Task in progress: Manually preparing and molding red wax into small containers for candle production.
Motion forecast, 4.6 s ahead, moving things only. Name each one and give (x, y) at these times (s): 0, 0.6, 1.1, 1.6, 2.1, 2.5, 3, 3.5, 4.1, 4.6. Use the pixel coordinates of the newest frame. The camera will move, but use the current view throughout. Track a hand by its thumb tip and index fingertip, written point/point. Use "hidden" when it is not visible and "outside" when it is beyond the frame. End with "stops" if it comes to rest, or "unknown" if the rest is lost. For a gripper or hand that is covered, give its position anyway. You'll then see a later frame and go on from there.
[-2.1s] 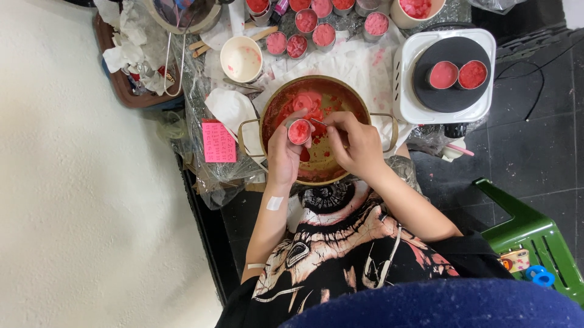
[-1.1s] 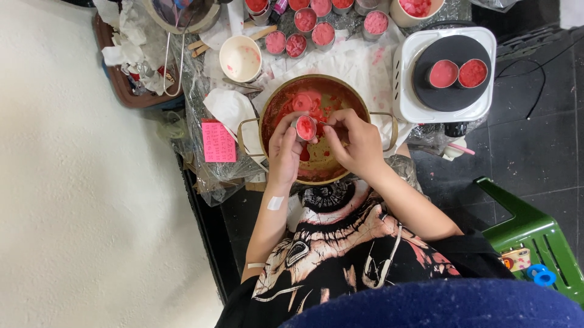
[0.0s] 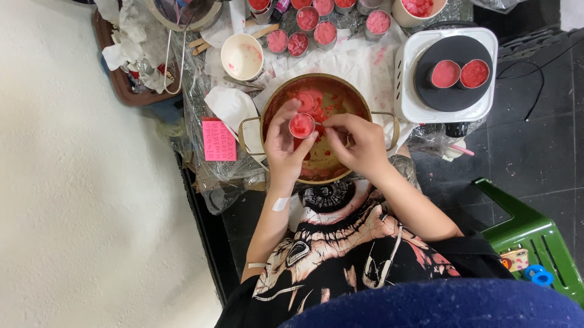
thin metal pick: (319, 124) (316, 116) (317, 120) (312, 110) (311, 119) stops
left hand: (315, 135)/(298, 114) (317, 135)/(299, 117) (324, 144)/(305, 122) (316, 136)/(300, 110) (316, 137)/(297, 116) (318, 143)/(299, 125) (319, 145)/(303, 125) (316, 148)/(301, 123) stops
right hand: (330, 129)/(331, 121) (326, 125)/(326, 117) (329, 127)/(325, 121) (334, 126)/(322, 113) (329, 129)/(320, 120) (330, 130)/(319, 123) (332, 129)/(325, 125) stops

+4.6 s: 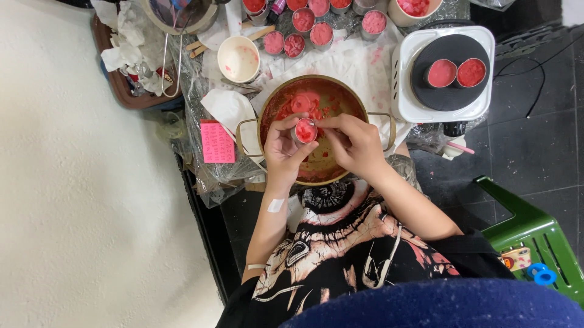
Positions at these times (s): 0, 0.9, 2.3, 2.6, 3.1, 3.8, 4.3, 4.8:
small metal tin of red wax: (306, 131) (314, 138) (298, 130) (302, 132) (309, 138) (295, 132) (298, 131) (287, 125)
left hand: (316, 144)/(297, 122) (321, 152)/(308, 127) (306, 142)/(290, 120) (315, 146)/(298, 126) (307, 145)/(306, 122) (290, 138)/(290, 115) (302, 140)/(293, 116) (283, 128)/(284, 104)

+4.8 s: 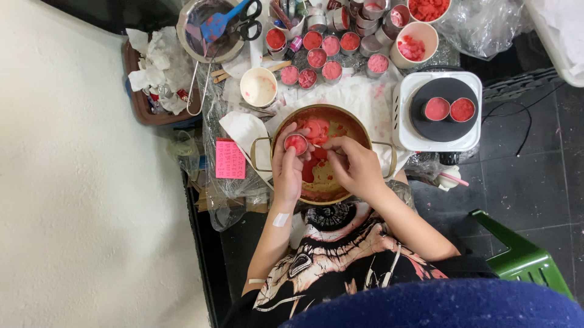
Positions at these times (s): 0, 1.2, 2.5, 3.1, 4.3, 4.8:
small metal tin of red wax: (296, 144) (306, 140) (296, 144) (299, 137) (309, 145) (310, 146)
left hand: (293, 147)/(295, 125) (302, 145)/(302, 126) (284, 141)/(295, 128) (297, 146)/(293, 128) (299, 144)/(305, 133) (297, 142)/(309, 134)

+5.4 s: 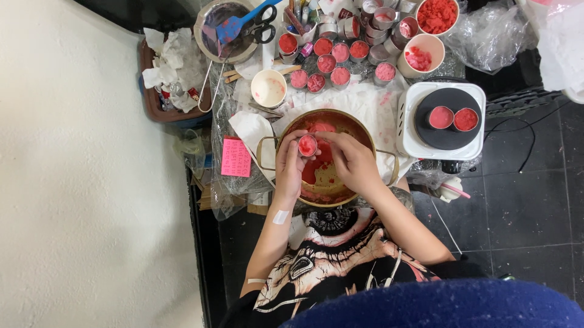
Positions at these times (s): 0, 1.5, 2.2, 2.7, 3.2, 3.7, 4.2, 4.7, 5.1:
left hand: (293, 142)/(305, 133) (297, 143)/(298, 127) (296, 142)/(311, 135) (297, 142)/(302, 125) (294, 143)/(295, 124) (299, 145)/(298, 126) stops

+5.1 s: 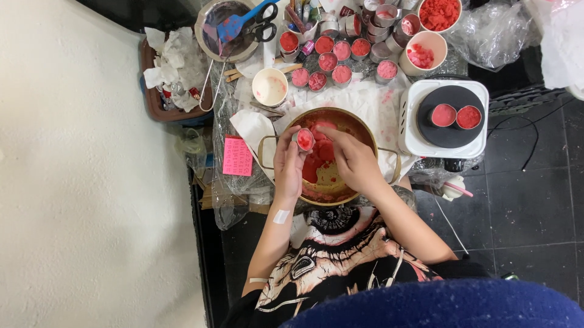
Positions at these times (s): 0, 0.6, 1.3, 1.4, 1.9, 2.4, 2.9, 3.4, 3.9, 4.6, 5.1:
small metal tin of red wax: (305, 139) (305, 138) (314, 145) (312, 142) (306, 140) (308, 138) (311, 140) (314, 157) (309, 150) (322, 136) (310, 134)
thin metal pick: (316, 128) (319, 139) (322, 134) (327, 132) (318, 135) (332, 118) (349, 109) (321, 122) (329, 124) (339, 127) (336, 139)
left hand: (293, 142)/(297, 128) (295, 143)/(296, 127) (303, 146)/(310, 133) (300, 145)/(308, 131) (297, 144)/(301, 124) (297, 141)/(303, 125) (300, 142)/(307, 126) (303, 140)/(316, 130) (292, 138)/(307, 135) (320, 151)/(317, 124) (317, 147)/(305, 114)
right hand: (337, 146)/(322, 127) (332, 150)/(328, 136) (334, 146)/(328, 135) (334, 145)/(333, 132) (337, 148)/(330, 138) (343, 138)/(339, 126) (353, 128)/(352, 119) (336, 140)/(333, 130) (326, 160)/(349, 150) (337, 153)/(362, 149) (338, 146)/(340, 131)

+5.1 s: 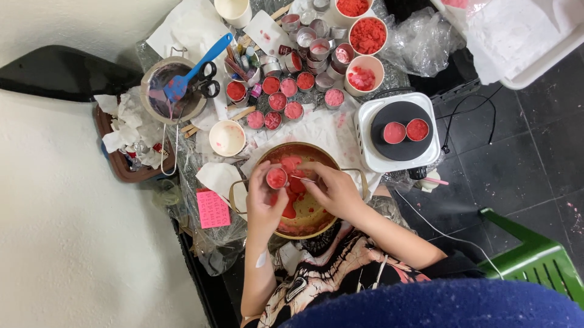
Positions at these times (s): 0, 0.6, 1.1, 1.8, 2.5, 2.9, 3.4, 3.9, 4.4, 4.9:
small metal tin of red wax: (276, 178) (292, 179) (294, 178) (296, 180) (303, 195) (311, 195) (294, 190) (223, 185) (198, 198) (208, 194)
thin metal pick: (300, 178) (302, 182) (300, 182) (301, 176) (313, 197) (316, 194) (313, 195) (299, 185) (215, 174) hidden
white paper tissue: (219, 179) (219, 179) (219, 179) (219, 179) (219, 179) (219, 179) (219, 179) (219, 179) (221, 181) (218, 167)
left hand: (285, 188)/(267, 161) (293, 193)/(283, 167) (283, 185)/(280, 175) (288, 188)/(284, 174) (278, 189)/(279, 182) (284, 194)/(283, 184) (296, 199)/(287, 177) (234, 192)/(212, 175) (208, 198)/(188, 192) (221, 196)/(201, 185)
right hand: (303, 184)/(302, 170) (296, 193)/(298, 167) (299, 190)/(299, 165) (298, 193)/(302, 167) (310, 206)/(312, 178) (317, 210)/(310, 181) (307, 210)/(303, 173) (304, 189)/(303, 190) (226, 186)/(229, 172) (232, 156)/(229, 143)

